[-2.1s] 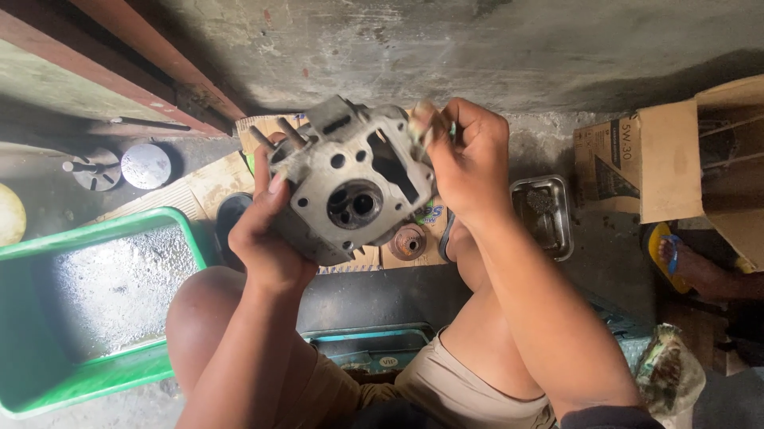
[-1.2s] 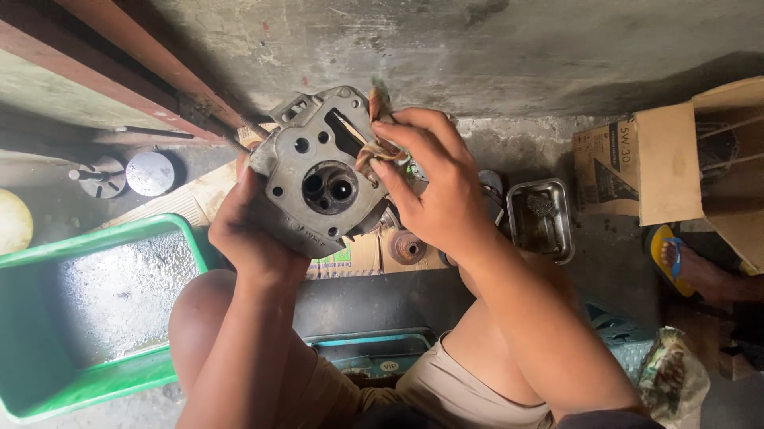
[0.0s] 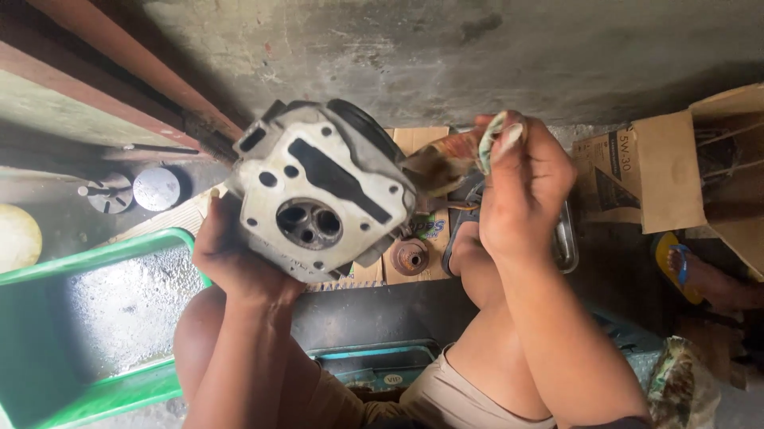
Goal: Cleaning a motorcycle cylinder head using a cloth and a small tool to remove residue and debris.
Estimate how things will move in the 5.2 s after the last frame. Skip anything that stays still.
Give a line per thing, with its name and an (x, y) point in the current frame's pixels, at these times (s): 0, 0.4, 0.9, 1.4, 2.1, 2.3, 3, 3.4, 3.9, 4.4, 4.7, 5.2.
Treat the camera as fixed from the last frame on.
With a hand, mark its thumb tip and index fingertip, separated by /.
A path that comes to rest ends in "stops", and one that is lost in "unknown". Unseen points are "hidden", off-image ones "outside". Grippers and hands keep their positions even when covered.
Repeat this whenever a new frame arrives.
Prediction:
grey metal cylinder head: (322, 191) (324, 190) (378, 201) (411, 233) (406, 256) (400, 232) (343, 211) (344, 201) (356, 201) (350, 199) (347, 201) (339, 197)
stained cloth rag: (460, 153) (417, 182) (441, 133) (468, 157) (422, 196) (475, 128) (371, 166) (388, 145) (462, 126) (400, 164) stops
left hand: (219, 200)/(256, 160) (240, 203)/(272, 163) (318, 206)/(360, 181) (314, 218)/(374, 200) (384, 261)/(379, 197) (362, 257)/(363, 251) (347, 243)/(325, 174) (349, 238)/(309, 173) (367, 239)/(315, 162) (369, 233)/(314, 163) (374, 236)/(311, 166) (373, 231)/(299, 163)
right hand: (507, 134)/(487, 131) (413, 187)/(402, 160) (447, 130)/(430, 126) (455, 152)/(438, 151) (419, 186)/(407, 187) (518, 133)/(547, 98) (384, 193)/(364, 162) (384, 174)/(366, 160) (487, 131)/(482, 120) (399, 169)/(395, 158) (396, 175)/(392, 164) (368, 220)/(376, 179)

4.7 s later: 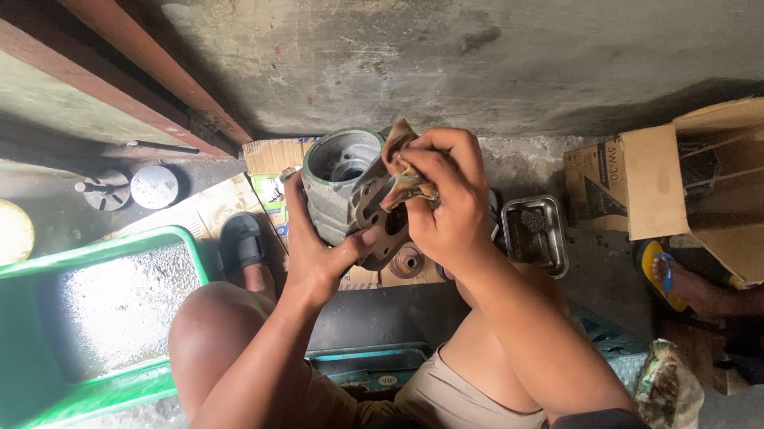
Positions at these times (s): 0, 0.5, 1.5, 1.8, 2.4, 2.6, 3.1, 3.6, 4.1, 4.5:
grey metal cylinder head: (355, 197) (346, 193) (343, 187) (349, 193) (372, 196) (367, 198) (331, 190) (329, 191) (332, 191) (341, 199)
stained cloth rag: (403, 167) (402, 163) (393, 164) (396, 165) (490, 128) (440, 143) (377, 173) (372, 168) (374, 161) (381, 158)
left hand: (380, 230)/(320, 163) (379, 225)/(308, 160) (381, 222)/(320, 167) (378, 224)/(316, 165) (375, 216)/(329, 155) (375, 226)/(331, 162) (369, 229)/(316, 164) (350, 231)/(320, 179) (347, 223)/(309, 164) (367, 224)/(316, 174)
right hand: (403, 172)/(399, 162) (375, 215)/(383, 176) (364, 230)/(371, 183) (382, 190)/(394, 167) (514, 133)/(538, 105) (446, 162)/(429, 156) (385, 227)/(361, 191) (365, 207)/(360, 171) (346, 233)/(366, 148) (388, 174)/(386, 157)

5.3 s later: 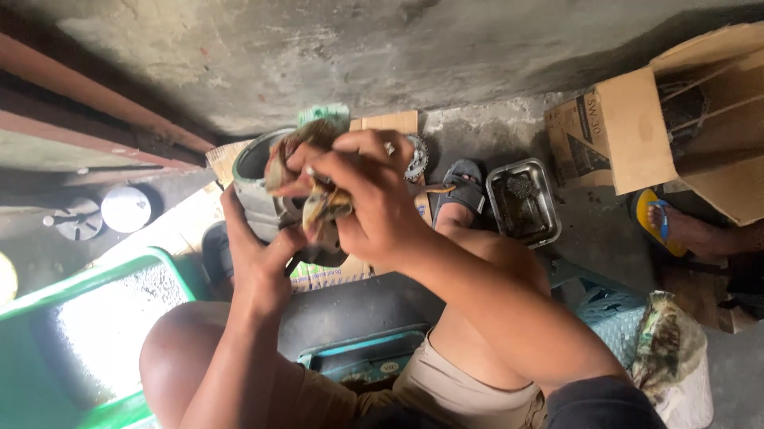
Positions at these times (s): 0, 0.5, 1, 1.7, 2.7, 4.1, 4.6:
grey metal cylinder head: (284, 197) (309, 198) (316, 194) (319, 201) (307, 203) (301, 204) (292, 198)
stained cloth rag: (310, 164) (384, 107) (402, 108) (444, 142) (347, 188) (320, 153) (306, 173)
left hand: (321, 218)/(264, 171) (306, 231)/(271, 179) (312, 230)/(269, 178) (287, 253)/(279, 169) (325, 247)/(265, 171) (320, 232)/(265, 172) (314, 227)/(258, 172)
right hand: (289, 237)/(303, 182) (408, 104)/(413, 121) (432, 105)/(433, 68) (435, 141)/(481, 92) (332, 175)/(325, 176) (351, 148)/(322, 146) (329, 169)/(300, 168)

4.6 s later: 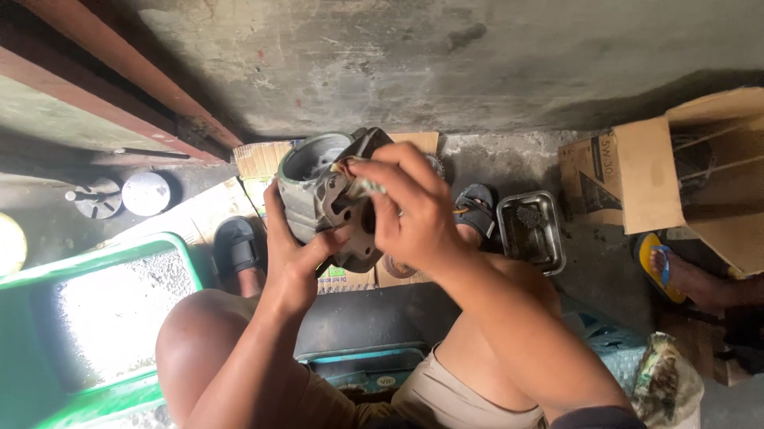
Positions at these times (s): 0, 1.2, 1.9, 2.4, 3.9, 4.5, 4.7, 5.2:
grey metal cylinder head: (332, 199) (336, 197) (340, 200) (367, 216) (343, 206) (355, 215) (355, 215) (336, 197)
stained cloth rag: (356, 176) (356, 163) (358, 149) (443, 128) (395, 172) (433, 165) (419, 168) (364, 197)
left hand: (351, 228)/(300, 172) (352, 219)/(310, 174) (361, 218)/(315, 172) (337, 247)/(314, 171) (311, 249)/(293, 177) (338, 272)/(310, 166) (342, 269)/(315, 169) (351, 258)/(295, 168)
right hand: (376, 175)/(351, 171) (383, 156)/(354, 155) (385, 143)/(355, 146) (459, 121)/(439, 115) (396, 169)/(386, 167) (437, 153)/(425, 146) (417, 159)/(411, 152) (363, 210)/(355, 210)

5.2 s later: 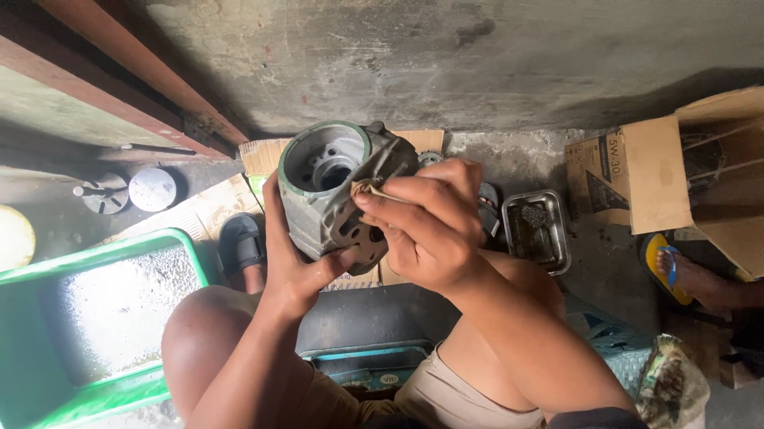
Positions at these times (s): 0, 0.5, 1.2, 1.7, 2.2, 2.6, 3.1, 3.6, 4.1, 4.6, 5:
grey metal cylinder head: (340, 191) (344, 194) (348, 197) (340, 198) (350, 197) (345, 200) (347, 198) (364, 213) (356, 208) (355, 207) (363, 215)
stained cloth rag: (369, 191) (404, 152) (412, 148) (417, 151) (421, 154) (402, 153) (438, 180) (423, 156) (410, 145) (417, 146) (410, 157)
left hand: (354, 253)/(299, 162) (359, 253)/(296, 157) (358, 252)/(297, 159) (359, 253)/(292, 163) (361, 250)/(300, 158) (361, 253)/(296, 160) (343, 250)/(302, 155) (332, 255)/(311, 167) (339, 250)/(311, 161) (342, 258)/(319, 162) (345, 265)/(328, 174)
right hand: (367, 204)/(359, 204) (404, 153)/(397, 144) (415, 146)/(405, 142) (397, 176)/(379, 189) (427, 149)/(412, 146) (408, 151)/(397, 161) (439, 171)/(418, 162) (425, 158)/(416, 145) (413, 157)/(394, 149) (415, 158)/(391, 152) (429, 162)/(406, 160)

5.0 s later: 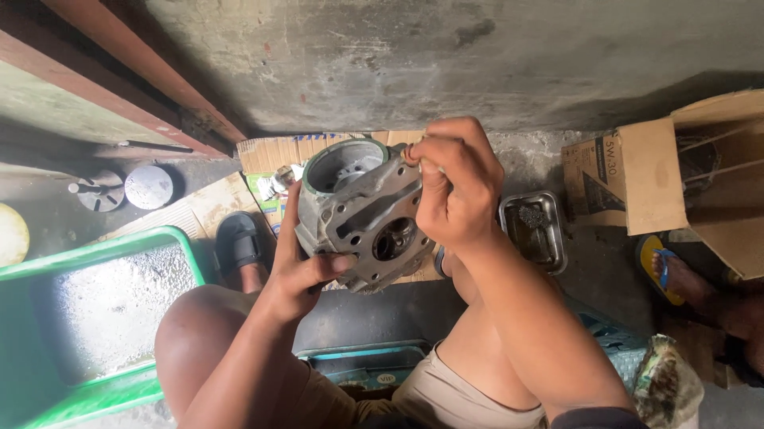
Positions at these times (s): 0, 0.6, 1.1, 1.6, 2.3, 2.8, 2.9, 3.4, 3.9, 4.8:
grey metal cylinder head: (364, 212) (365, 210) (372, 210) (364, 207) (361, 206) (342, 203) (340, 199) (343, 209) (346, 209) (340, 190)
stained cloth rag: (412, 155) (404, 155) (424, 150) (416, 149) (418, 151) (376, 163) (373, 158) (368, 169) (375, 158) (355, 167)
left hand: (346, 262)/(329, 171) (344, 254)/(314, 166) (351, 255)/(329, 166) (348, 249)/(323, 168) (352, 248)/(330, 177) (344, 239)/(321, 170) (339, 237)/(319, 173) (353, 239)/(327, 179) (345, 239)/(326, 177) (343, 224)/(301, 170)
right hand: (431, 160)/(408, 157) (420, 153)/(394, 161) (440, 142)/(419, 152) (424, 139)/(403, 156) (430, 150)/(414, 148) (375, 175)/(353, 168) (372, 180)/(345, 164) (352, 185)/(332, 177) (375, 171)/(357, 169) (357, 191)/(333, 163)

